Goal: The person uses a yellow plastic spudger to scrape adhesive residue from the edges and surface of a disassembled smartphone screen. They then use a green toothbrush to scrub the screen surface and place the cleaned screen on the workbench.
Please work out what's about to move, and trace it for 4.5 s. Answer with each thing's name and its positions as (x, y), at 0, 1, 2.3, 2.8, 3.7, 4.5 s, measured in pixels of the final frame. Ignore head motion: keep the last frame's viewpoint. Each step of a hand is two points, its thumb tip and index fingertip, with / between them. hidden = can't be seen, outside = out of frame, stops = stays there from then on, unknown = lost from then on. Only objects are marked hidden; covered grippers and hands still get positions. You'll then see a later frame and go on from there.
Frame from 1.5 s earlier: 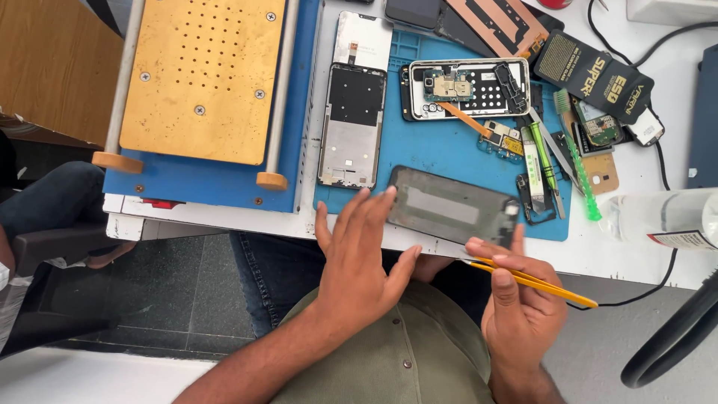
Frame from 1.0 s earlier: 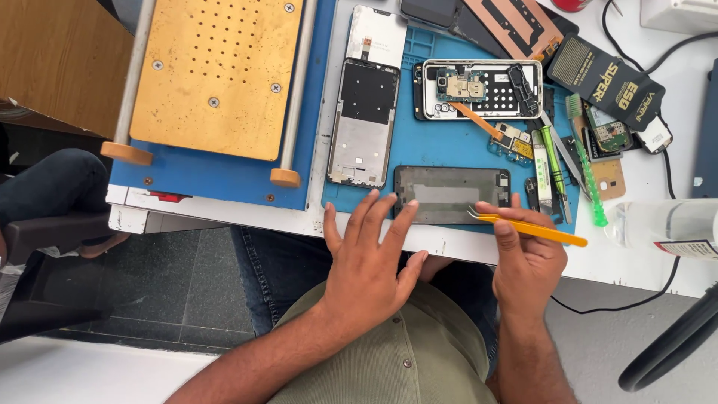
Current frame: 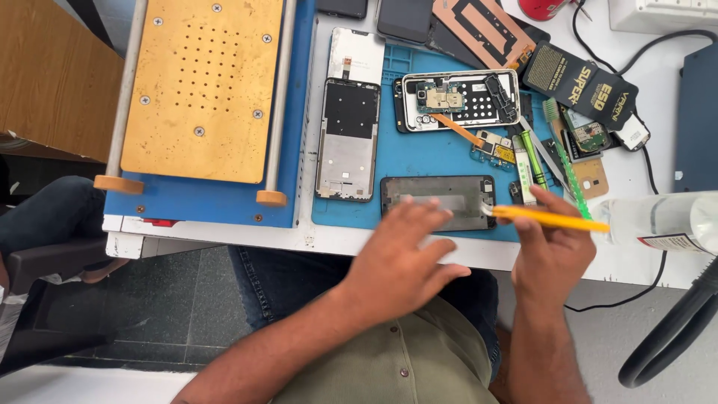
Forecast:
yellow curved-tip tweezers: (546, 218) (440, 179) (438, 192) (433, 203) (444, 186) (526, 212)
left hand: (459, 273)/(447, 248) (449, 257)/(458, 227) (448, 255)/(451, 233) (447, 255)/(449, 234) (444, 268)/(456, 245) (428, 289)/(429, 284)
right hand: (518, 216)/(531, 195) (417, 186)/(421, 178) (415, 198)/(418, 195) (413, 210)/(415, 208) (422, 200)/(425, 194) (554, 214)/(532, 213)

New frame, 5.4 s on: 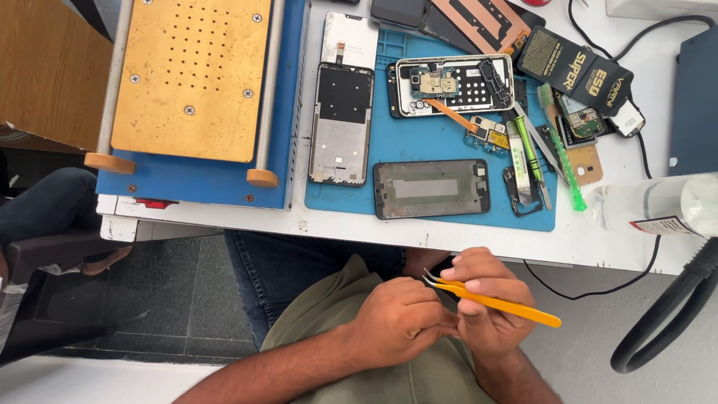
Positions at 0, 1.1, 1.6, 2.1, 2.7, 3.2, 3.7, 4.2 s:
yellow curved-tip tweezers: (494, 301) (509, 220) stops
left hand: (458, 333)/(453, 322) (394, 228)/(384, 182) (394, 227)/(384, 180) (392, 228)/(376, 166) stops
right hand: (471, 307)/(479, 284) (480, 216)/(495, 206) (485, 216)/(496, 206) stops

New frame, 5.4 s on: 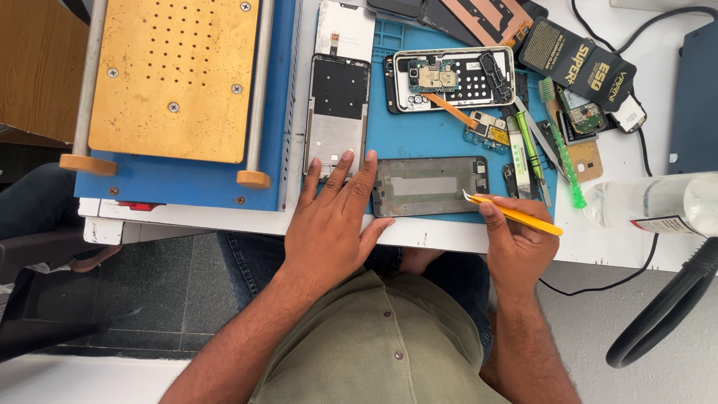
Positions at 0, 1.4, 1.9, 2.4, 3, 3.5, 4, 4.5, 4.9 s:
yellow curved-tip tweezers: (513, 214) (474, 207) (475, 205) (503, 216) (442, 191) (462, 183) (510, 186) (564, 212) (547, 233)
left hand: (390, 223)/(370, 161) (394, 224)/(381, 164) (394, 222)/(378, 161) (396, 221)/(380, 159) (398, 220)/(393, 170) (399, 225)/(402, 191) (400, 226)/(404, 188) (406, 231)/(407, 170) (427, 229)/(441, 160)
right hand: (488, 205)/(497, 199) (443, 196)/(455, 192) (447, 193)/(456, 191) (474, 209)/(484, 202) (437, 194)/(435, 174) (454, 183)/(450, 165) (507, 180)/(489, 159) (544, 210)/(547, 200) (523, 222)/(529, 211)

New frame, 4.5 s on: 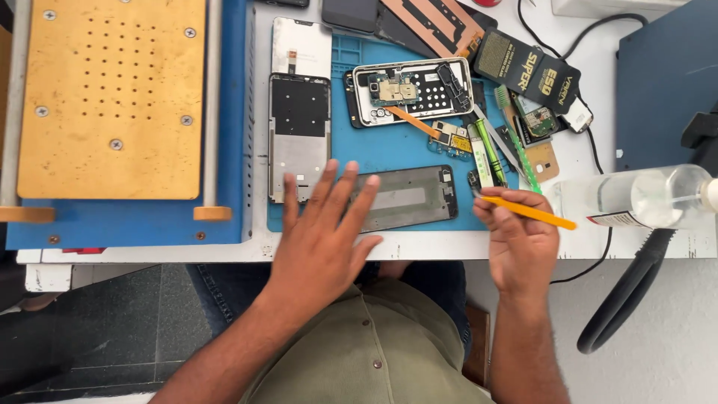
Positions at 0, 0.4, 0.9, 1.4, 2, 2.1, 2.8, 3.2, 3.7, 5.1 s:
yellow curved-tip tweezers: (525, 210) (511, 231) (463, 219) (450, 227) (439, 168) (436, 173) (415, 193) (411, 196) (415, 196) (421, 194)
dark gray phone screen frame: (403, 198) (403, 203) (389, 208) (398, 213) (403, 212) stops
left hand: (378, 241)/(373, 182) (398, 237)/(405, 168) (413, 272)/(369, 202) (415, 295)/(398, 227) (420, 299)/(412, 218) (422, 292)/(411, 221) (424, 280)/(410, 223) stops
right hand: (507, 209)/(509, 199) (489, 222)/(493, 211) (441, 215)/(437, 204) (422, 220)/(425, 203) (418, 169)/(421, 152) (415, 173)/(419, 157) (399, 190)/(397, 172) (397, 191)/(396, 176) (398, 189)/(401, 180) (403, 187)/(405, 177)

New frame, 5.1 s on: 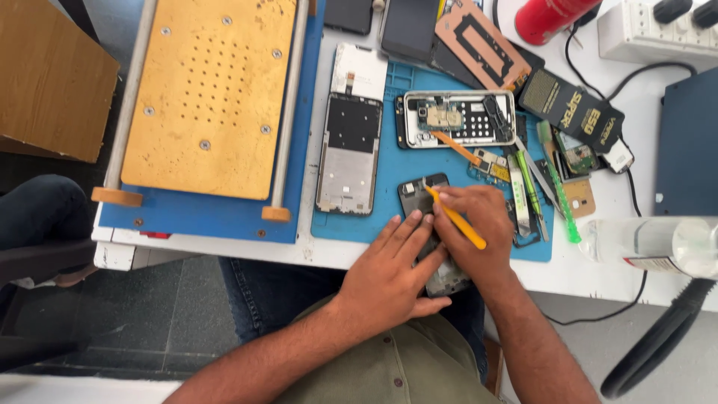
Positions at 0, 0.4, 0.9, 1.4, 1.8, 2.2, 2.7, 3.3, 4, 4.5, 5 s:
yellow curved-tip tweezers: (454, 218) (461, 210) (442, 208) (463, 181) (462, 186) (456, 187) (456, 211) (450, 259) (456, 174) (460, 204) (461, 222)
dark gray phone screen frame: (435, 236) (434, 234) (431, 233) (432, 232) (433, 235) (434, 236) (432, 232) (429, 228) (433, 220) (433, 222) (437, 225)
left hand: (446, 303)/(440, 245) (443, 299)/(442, 242) (433, 298)/(436, 243) (429, 299)/(412, 233) (430, 303)/(410, 234) (429, 304)/(411, 235) (426, 305)/(395, 222) (420, 298)/(392, 218) (421, 284)/(408, 236) (424, 285)/(409, 235) (426, 289)/(413, 240)
right hand: (437, 208)/(441, 200) (446, 199)/(454, 192) (426, 210)/(422, 192) (443, 179)/(451, 176) (443, 183)/(451, 180) (436, 184)/(443, 184) (436, 212)/(442, 210) (433, 261)/(435, 258) (437, 177)/(441, 171) (438, 205)/(441, 201) (444, 221)/(447, 215)

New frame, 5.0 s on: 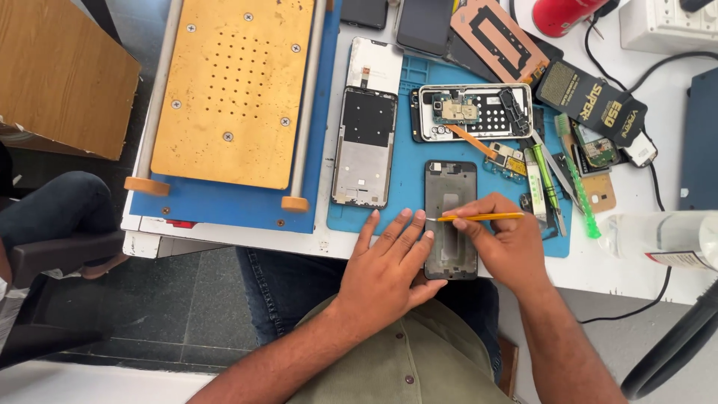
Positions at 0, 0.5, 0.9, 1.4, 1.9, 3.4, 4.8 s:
yellow curved-tip tweezers: (476, 218) (480, 166) (477, 176) (471, 250) (465, 257) (488, 249) (488, 251)
left hand: (440, 284)/(427, 236) (442, 284)/(427, 236) (443, 287)/(426, 230) (438, 286)/(412, 212) (434, 278)/(423, 221) stops
right hand: (458, 216)/(462, 211) (461, 167)/(468, 163) (456, 176)/(461, 174) (454, 252)/(457, 248) (449, 265)/(448, 261) (472, 262)/(472, 261) (472, 265)/(473, 260)

